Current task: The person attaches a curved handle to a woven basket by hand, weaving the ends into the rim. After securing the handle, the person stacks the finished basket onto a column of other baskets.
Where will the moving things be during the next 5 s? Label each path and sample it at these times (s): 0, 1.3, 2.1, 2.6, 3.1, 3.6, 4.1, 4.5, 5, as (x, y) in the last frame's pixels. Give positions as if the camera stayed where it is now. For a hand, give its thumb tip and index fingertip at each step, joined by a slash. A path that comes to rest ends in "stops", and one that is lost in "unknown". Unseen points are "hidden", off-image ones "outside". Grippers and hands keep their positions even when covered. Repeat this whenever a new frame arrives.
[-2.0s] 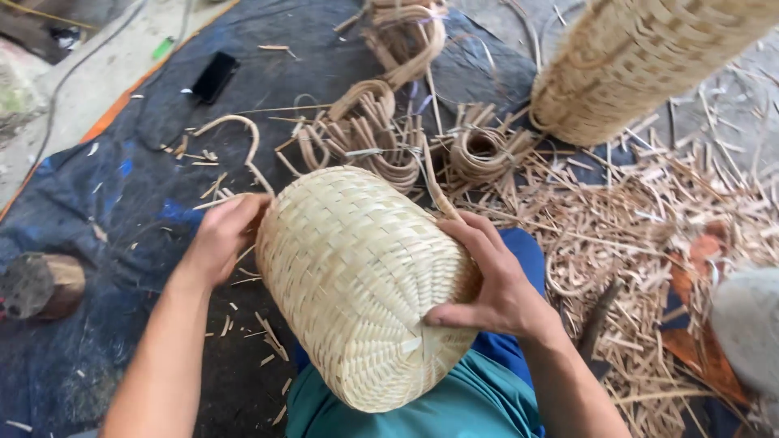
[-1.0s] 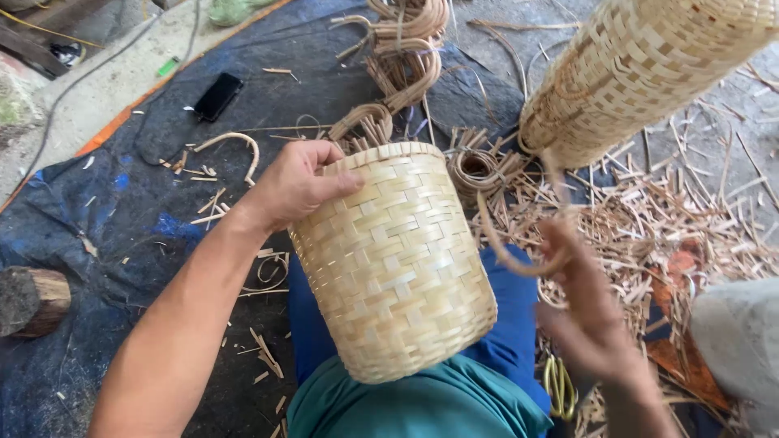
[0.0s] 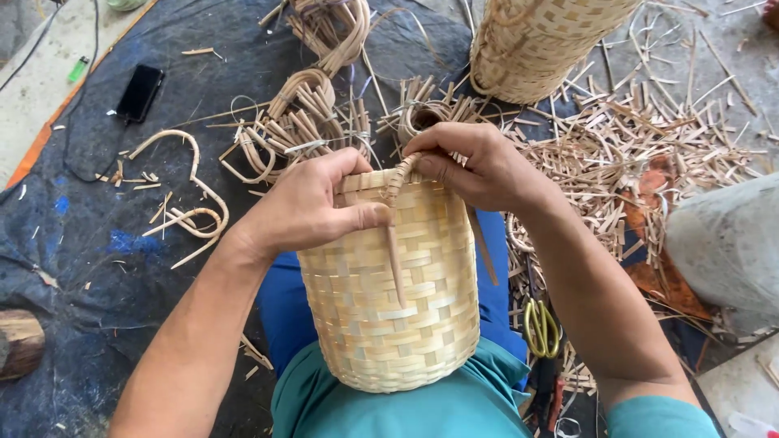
small woven bamboo basket: (389, 280) (389, 257) (385, 267) (382, 268) (385, 265) (389, 270) (392, 273) (391, 271) (386, 257)
U-shaped rattan handle: (426, 176) (411, 173) (405, 178) (402, 178) (419, 146) (418, 158) (410, 190) (404, 187) (396, 178)
left hand: (388, 216)/(373, 193) (384, 229)/(365, 160) (376, 231)/(361, 161) (379, 241)/(361, 159) (383, 257)/(364, 162) (386, 264)/(367, 168) (391, 271)/(379, 175) (392, 237)/(369, 172) (370, 163)/(376, 160)
right hand: (418, 163)/(408, 150) (406, 159)/(395, 153) (404, 163)/(393, 155) (400, 163)/(389, 156) (426, 125)/(420, 109) (414, 153)/(413, 134) (414, 187)/(410, 168) (400, 180)/(397, 165) (441, 243)/(422, 148)

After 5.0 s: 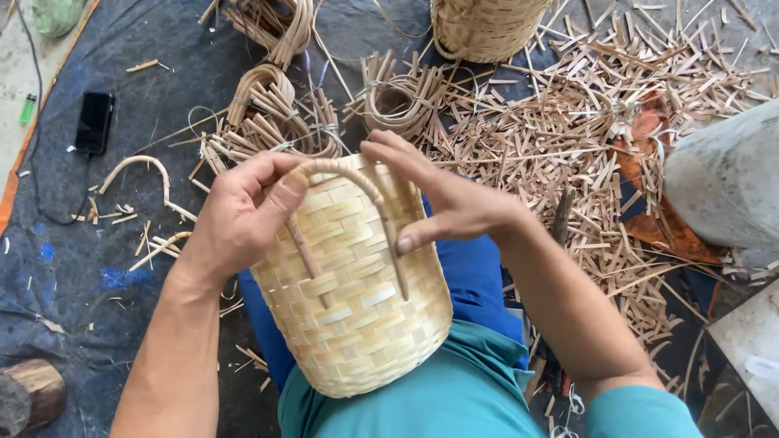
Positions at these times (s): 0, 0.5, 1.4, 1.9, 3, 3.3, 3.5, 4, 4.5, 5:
small woven bamboo basket: (347, 277) (364, 269) (376, 270) (376, 285) (386, 282) (383, 280) (387, 276) (373, 280) (378, 260) (381, 253)
U-shaped rattan handle: (343, 189) (349, 184) (362, 183) (307, 197) (341, 196) (367, 202) (371, 190) (329, 182) (314, 170) (318, 169)
left hand: (306, 181)/(318, 173) (314, 163)/(323, 160) (321, 155)/(338, 163) (261, 191)/(319, 176) (311, 184)/(347, 177) (345, 180)/(360, 183) (350, 168)/(366, 181) (298, 155)/(331, 170) (424, 308)/(396, 271) (424, 298)/(389, 271)
right hand: (405, 251)/(370, 147) (398, 239)/(374, 148) (391, 219)/(393, 177) (336, 198)/(351, 177) (377, 199)/(380, 166) (401, 210)/(413, 207) (403, 199)/(418, 198) (352, 176)/(381, 171) (334, 168)/(365, 162) (333, 164)/(366, 164)

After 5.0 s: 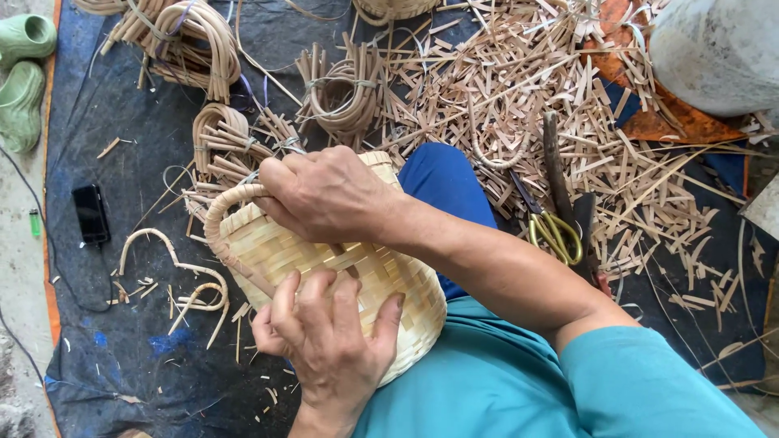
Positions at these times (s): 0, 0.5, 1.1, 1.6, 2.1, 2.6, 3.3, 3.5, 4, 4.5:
small woven bamboo basket: (335, 270) (333, 272) (316, 221) (377, 274) (365, 278) (369, 266) (364, 267) (365, 266) (364, 257) (372, 253)
U-shaped rattan handle: (240, 213) (253, 219) (210, 300) (333, 365) (334, 366) (327, 361) (338, 368) (337, 367) (350, 369) (353, 367)
left hand: (397, 297)/(349, 284) (399, 300)/(355, 287) (161, 311)/(160, 273) (324, 351)/(304, 340) (318, 344)/(308, 339) (279, 333)/(325, 277) (315, 326)/(332, 273) (320, 324)/(338, 272) (327, 328)/(337, 275) (331, 326)/(346, 280)
right hand: (254, 202)/(288, 189) (290, 215)/(293, 201) (412, 119)/(393, 96) (424, 178)/(387, 154) (385, 189)/(360, 176) (405, 175)/(386, 161) (384, 325)/(359, 301) (384, 320)/(360, 298) (416, 360)/(388, 309) (428, 353)/(396, 301)

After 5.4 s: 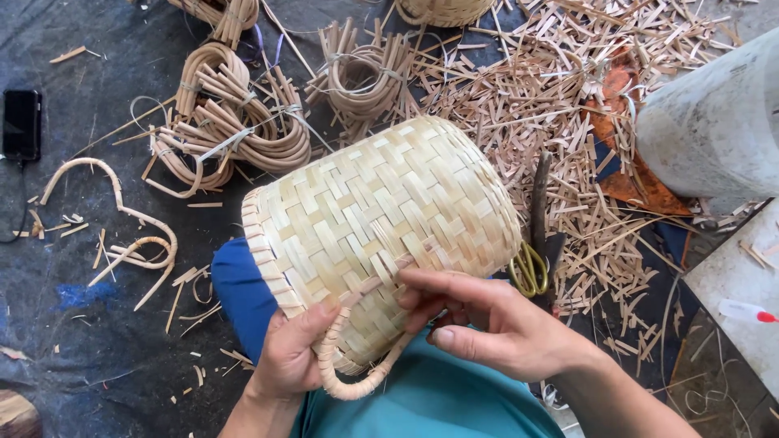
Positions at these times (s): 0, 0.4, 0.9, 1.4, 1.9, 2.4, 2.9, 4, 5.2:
small woven bamboo basket: (380, 234) (383, 233) (366, 253) (360, 254) (364, 251) (362, 249) (350, 265) (383, 257) (372, 254)
U-shaped rattan handle: (341, 347) (346, 351) (309, 342) (309, 355) (316, 349) (314, 349) (249, 351) (300, 300) (274, 273)
left hand: (327, 303)/(346, 254) (332, 305)/(354, 256) (292, 301)/(325, 241) (296, 316)/(329, 246) (296, 311)/(337, 249) (296, 306)/(328, 248) (221, 271)/(276, 226) (312, 353)/(273, 252) (322, 325)/(304, 310)
right hand: (438, 338)/(403, 278) (440, 331)/(403, 284) (452, 266)/(460, 172) (428, 281)/(456, 181) (409, 326)/(395, 291) (411, 323)/(386, 289) (487, 267)/(477, 195) (490, 212)/(458, 165) (434, 171)/(405, 151)

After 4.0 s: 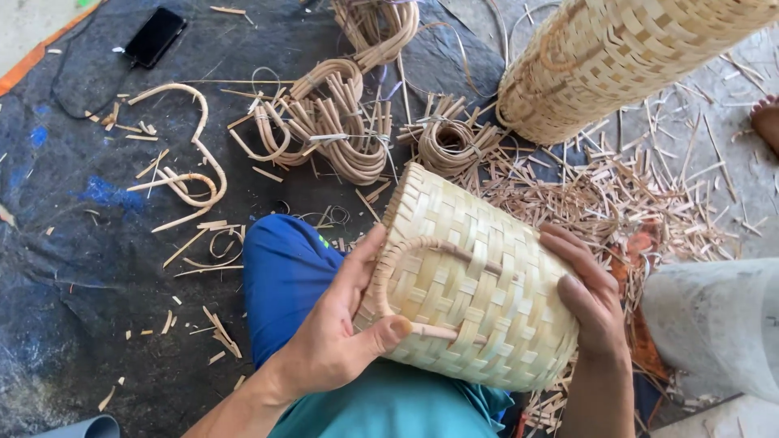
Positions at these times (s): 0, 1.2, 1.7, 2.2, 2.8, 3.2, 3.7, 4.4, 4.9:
small woven bamboo basket: (469, 282) (455, 276) (449, 284) (461, 291) (409, 240) (349, 252) (232, 235) (188, 269) (224, 254)
U-shaped rattan handle: (402, 282) (379, 252) (375, 268) (376, 302) (273, 292) hidden hidden hidden hidden
U-shaped rattan handle: hidden hidden hidden hidden hidden hidden hidden (514, 260) (577, 272)
left hand: (405, 327)/(386, 235) (396, 314)/(389, 293) (401, 324)/(392, 308) (394, 381)/(365, 250) (210, 286)/(287, 246) (95, 214)/(154, 203) (148, 141)/(165, 142) (63, 200)/(74, 193) (107, 187)/(113, 171)
right hand: (564, 287)/(543, 242) (527, 236)/(503, 212) (520, 235)/(495, 219) (538, 279)/(512, 244) (536, 249)/(504, 221) (496, 267)/(485, 212) (440, 265)/(444, 195) (514, 279)/(514, 275) (575, 283)/(578, 278)

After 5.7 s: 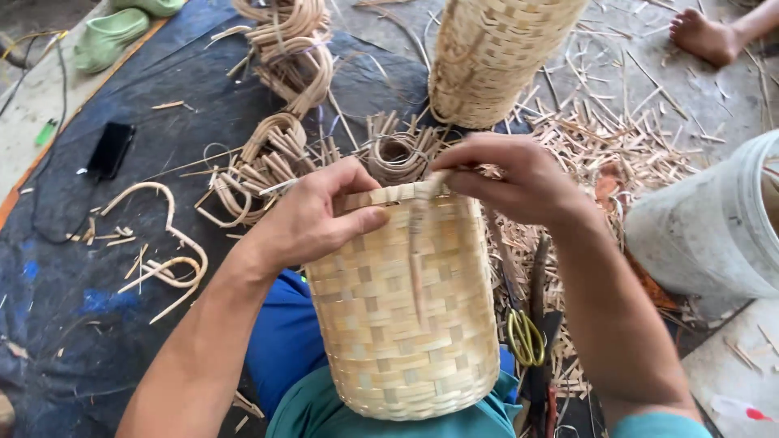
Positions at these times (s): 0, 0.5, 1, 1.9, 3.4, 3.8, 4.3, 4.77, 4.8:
small woven bamboo basket: (404, 302) (404, 292) (411, 293) (402, 282) (420, 278) (424, 281) (418, 287) stops
U-shaped rattan handle: (444, 197) (422, 201) (428, 201) (443, 174) (483, 179) (472, 184) (453, 203) (444, 221) (443, 220)
left hand: (384, 224)/(376, 205) (400, 245)/(391, 187) (401, 262)/(392, 189) (410, 313)/(381, 274) (438, 314)/(413, 267) (439, 325)/(408, 287) (444, 331)/(413, 318) (443, 329)/(407, 317) (441, 327)/(404, 315)
right hand: (455, 181)/(442, 163) (426, 189)/(410, 173) (424, 190)/(405, 183) (454, 157)/(433, 162) (488, 158)/(487, 147) (469, 174)/(463, 161) (455, 197)/(448, 184) (448, 214)/(440, 201) (448, 217)/(439, 205)

